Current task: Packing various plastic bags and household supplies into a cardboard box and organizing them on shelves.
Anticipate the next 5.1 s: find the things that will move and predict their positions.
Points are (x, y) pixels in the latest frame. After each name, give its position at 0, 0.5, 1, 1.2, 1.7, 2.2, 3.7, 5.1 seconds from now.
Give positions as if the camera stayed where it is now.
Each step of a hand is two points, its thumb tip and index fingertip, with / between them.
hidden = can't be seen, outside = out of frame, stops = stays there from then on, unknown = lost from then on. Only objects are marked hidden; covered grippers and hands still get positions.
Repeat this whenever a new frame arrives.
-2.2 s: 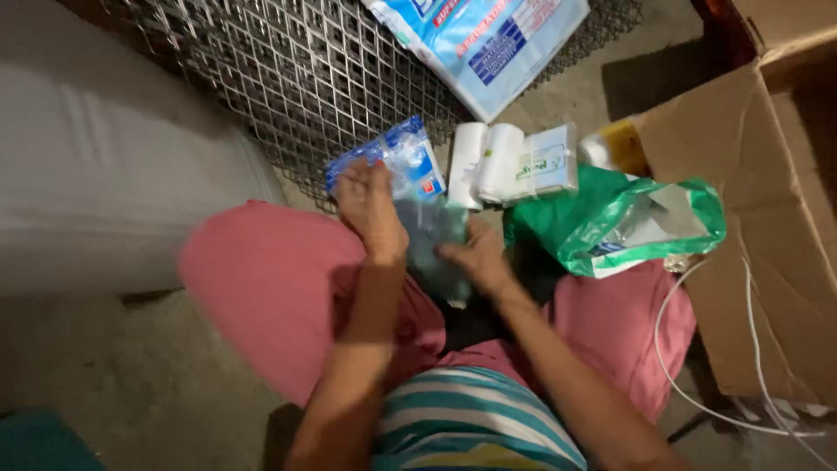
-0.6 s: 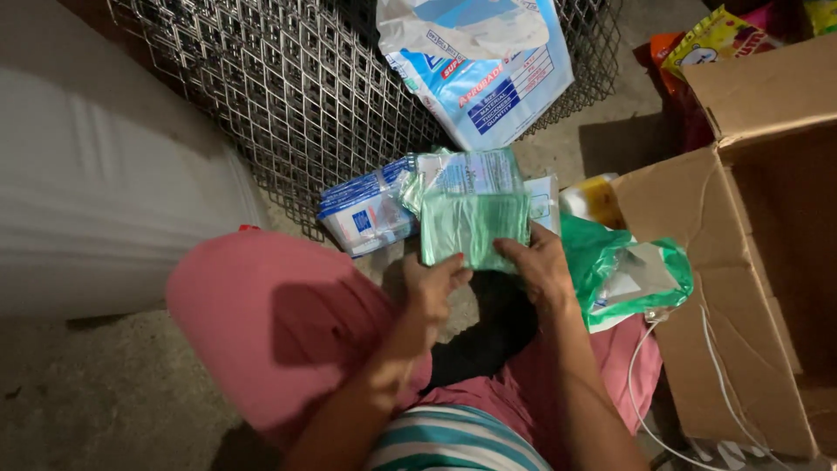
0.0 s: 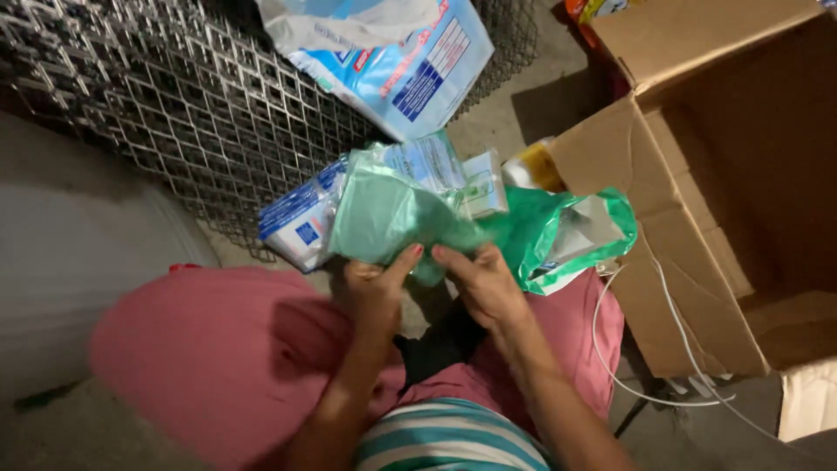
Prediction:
light green plastic bag packets: (399, 220) (629, 203) (604, 272) (587, 274) hidden hidden hidden hidden
green-edged clear packet: (425, 162) (425, 162) (425, 162) (425, 162) (425, 162) (425, 162) (426, 177) (676, 223)
green and white plastic bag: (556, 235) (556, 235) (597, 201) (582, 207) (549, 202) (529, 202) (539, 236) (547, 231)
left hand: (417, 254)/(408, 243) (605, 245)/(588, 207) (540, 232)/(556, 195) (540, 238)/(561, 198) (540, 245)/(564, 201) (545, 243)/(568, 201) (367, 202)/(331, 200) (624, 217)/(592, 164)
right hand: (438, 256)/(435, 240) (666, 240)/(668, 223) (642, 269)/(643, 242) (613, 257)/(612, 239) (564, 220)/(574, 204) (534, 243)/(532, 230) (452, 180)/(461, 165) (670, 233)/(674, 209)

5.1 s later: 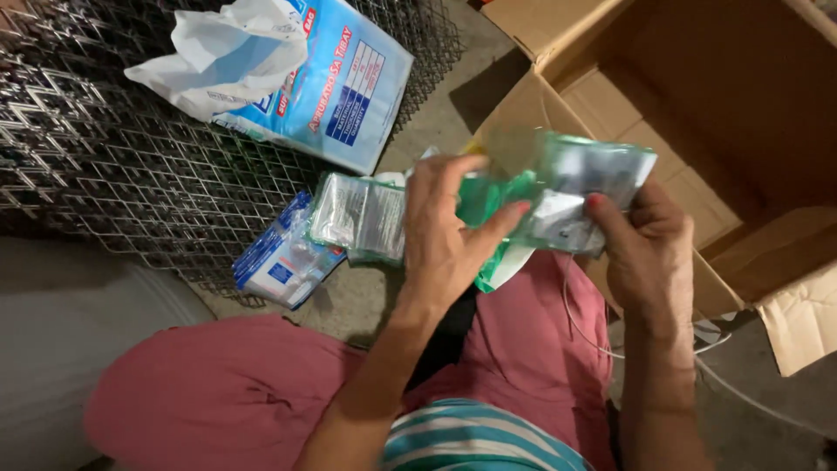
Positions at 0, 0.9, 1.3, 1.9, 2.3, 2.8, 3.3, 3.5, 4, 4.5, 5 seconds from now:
green-edged clear packet: (586, 192) (505, 239) hidden hidden hidden hidden hidden hidden hidden hidden hidden
small green packet bundle: (356, 213) (356, 213) (356, 213) (356, 213) (353, 220) (357, 225) (427, 239) (514, 228) (503, 221) (495, 272) hidden
green and white plastic bag: (490, 222) (491, 239) (502, 229) (490, 230) (514, 227) (514, 227) (514, 227) (506, 229) (482, 236) (485, 228) (454, 219)
left hand: (523, 204)/(482, 160) (476, 207)/(473, 197) (487, 208)/(478, 218) (390, 223)/(371, 223) (348, 235)/(318, 248) (331, 240)/(326, 227) (402, 268)/(411, 260) (462, 277)/(474, 260) (467, 199)/(464, 200) (468, 205)/(467, 205) (486, 231)/(479, 227)
right hand: (588, 202)/(586, 176) (504, 262)/(507, 240) (488, 226)/(503, 213) (491, 232)/(489, 218) (379, 255)/(388, 211) (392, 252)/(412, 216) (426, 236)/(424, 210) (514, 228)/(517, 192) (494, 230)/(517, 209) (482, 255)/(493, 231) (494, 225)/(497, 227)

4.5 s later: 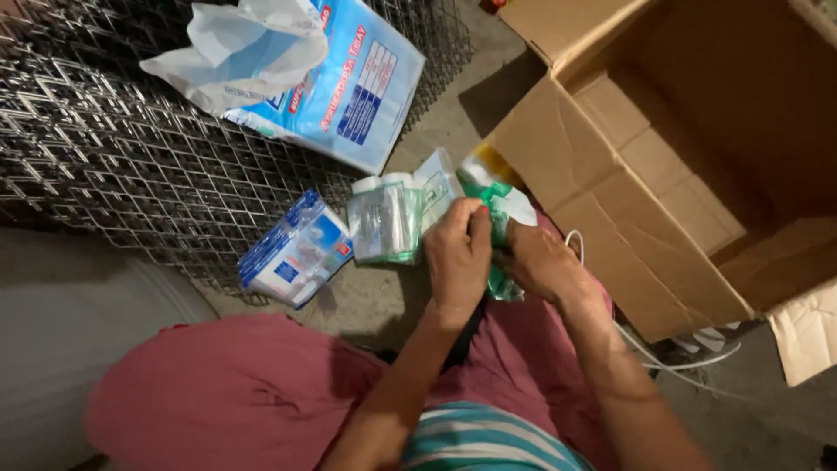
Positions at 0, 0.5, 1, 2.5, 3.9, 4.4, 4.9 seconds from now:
green and clear packet bundle: (386, 224) (386, 224) (367, 222) (361, 220) (628, 231) (490, 240) hidden
green and white plastic bag: (497, 229) (465, 219) (398, 265) (398, 265) (507, 231) (502, 231) (482, 238)
left hand: (481, 205)/(480, 205) (499, 233)/(492, 229) (398, 250)/(356, 202) (354, 240)/(338, 210) (474, 260)/(482, 220) (472, 262)/(478, 204) (469, 271)/(473, 208)
right hand: (492, 254)/(503, 230) (504, 222)/(507, 224) (488, 243)/(489, 207) (407, 254)/(388, 230) (632, 244)/(646, 216) (513, 269)/(507, 227) (481, 225)/(499, 215)

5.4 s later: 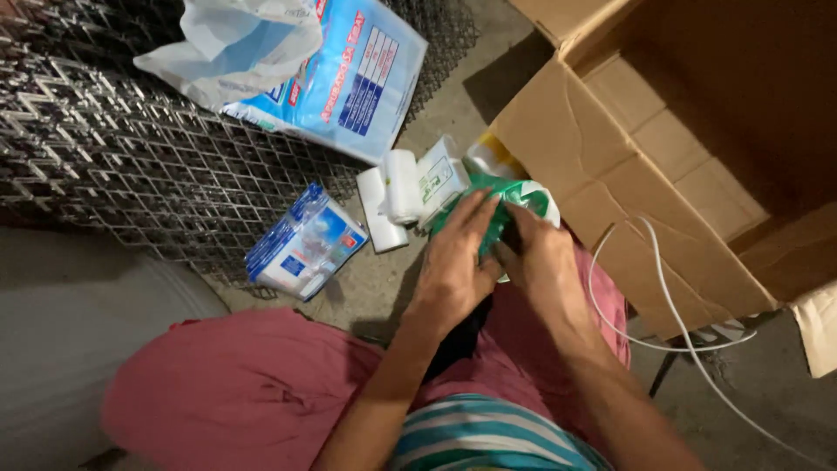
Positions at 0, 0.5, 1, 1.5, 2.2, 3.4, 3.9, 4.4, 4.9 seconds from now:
green and white plastic bag: (504, 220) (469, 214) (489, 214) stops
stack of blue ice bag packs: (306, 243) (306, 243) (306, 243) (306, 243) (306, 243) (353, 262) (382, 231) (757, 68) (658, 157)
white plastic bag roll: (403, 186) (403, 186) (403, 186) (374, 185) (367, 178) (402, 173) stops
white plastic bag roll: (381, 211) (381, 211) (381, 211) (368, 216) (342, 204) (387, 200) stops
left hand: (488, 262)/(490, 196) (486, 260)/(487, 199) (423, 206)/(377, 184) (406, 248)/(366, 243) (366, 221)/(330, 200) (355, 263)/(347, 238) (378, 228)/(361, 175) (746, 70)/(737, 28) (641, 157)/(645, 147)
right hand: (494, 246)/(506, 203) (503, 236)/(496, 213) (471, 223)/(474, 202) (385, 217)/(386, 180) (385, 228)/(376, 194) (379, 271)/(388, 222) (419, 253)/(409, 208) (774, 103)/(727, 98) (641, 183)/(628, 186)

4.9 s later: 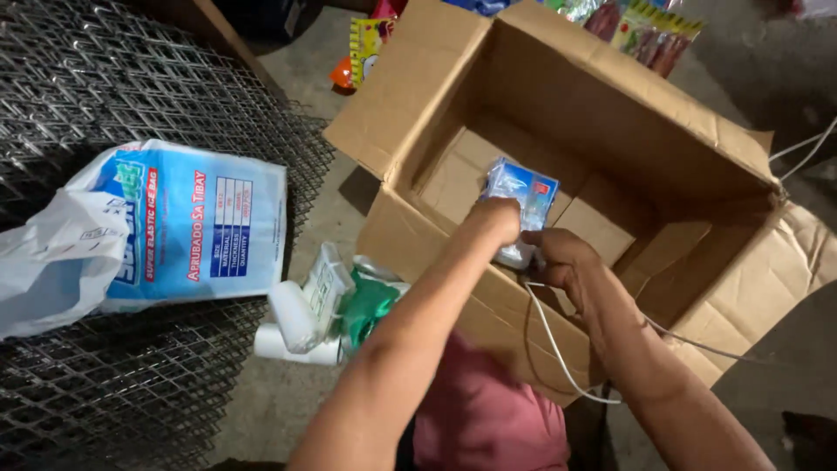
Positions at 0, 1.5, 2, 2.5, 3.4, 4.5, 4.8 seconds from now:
green and white plastic bag: (370, 307) (370, 307) (370, 307) (370, 307) (361, 374) (366, 415) (369, 411)
stack of blue ice bag packs: (518, 209) (504, 188) stops
white cable: (562, 360) (587, 322) (562, 259) stops
left hand: (508, 211)/(511, 200) (507, 235)/(483, 194) (515, 244)/(491, 199) (440, 282)/(405, 229) (324, 416)/(328, 404) (350, 421)/(341, 411) (361, 423)/(355, 416)
right hand: (524, 229)/(517, 233) (664, 333)/(674, 323) unknown

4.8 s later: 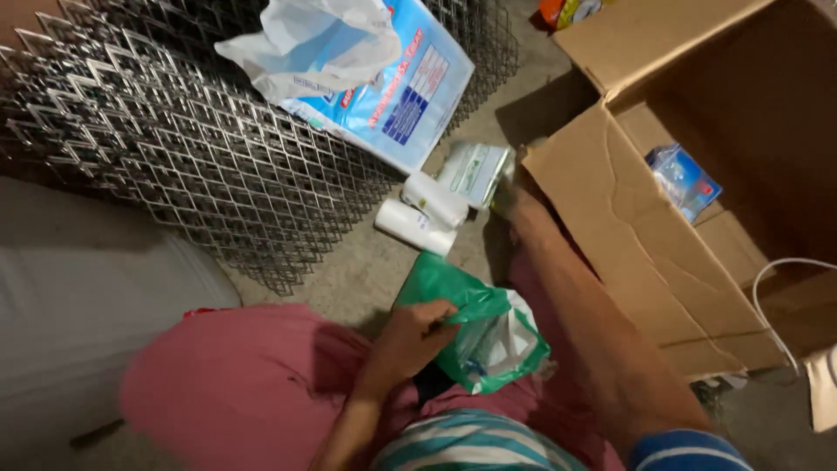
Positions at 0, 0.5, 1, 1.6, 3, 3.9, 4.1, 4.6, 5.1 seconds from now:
single blue and white ice bag pack: hidden (512, 190) (527, 192) (506, 223) (487, 208) (536, 239) (561, 220) (677, 159) (715, 174)
yellow and white printed packet: (484, 174) (488, 142) stops
left hand: (456, 330)/(449, 322) (457, 327)/(450, 321) (456, 327)/(452, 322) (458, 313)/(452, 315) (471, 205)/(465, 173) (524, 257)/(533, 220) (552, 269)/(561, 237) (654, 210)/(657, 178) (688, 171)/(682, 155)
right hand: (494, 193)/(512, 167) (501, 209)/(509, 199) (509, 207)/(508, 204) (542, 225)/(513, 195) (550, 253)/(545, 227) (570, 300)/(569, 285) (602, 262)/(599, 256) (717, 207)/(766, 157) (717, 192)/(728, 194)

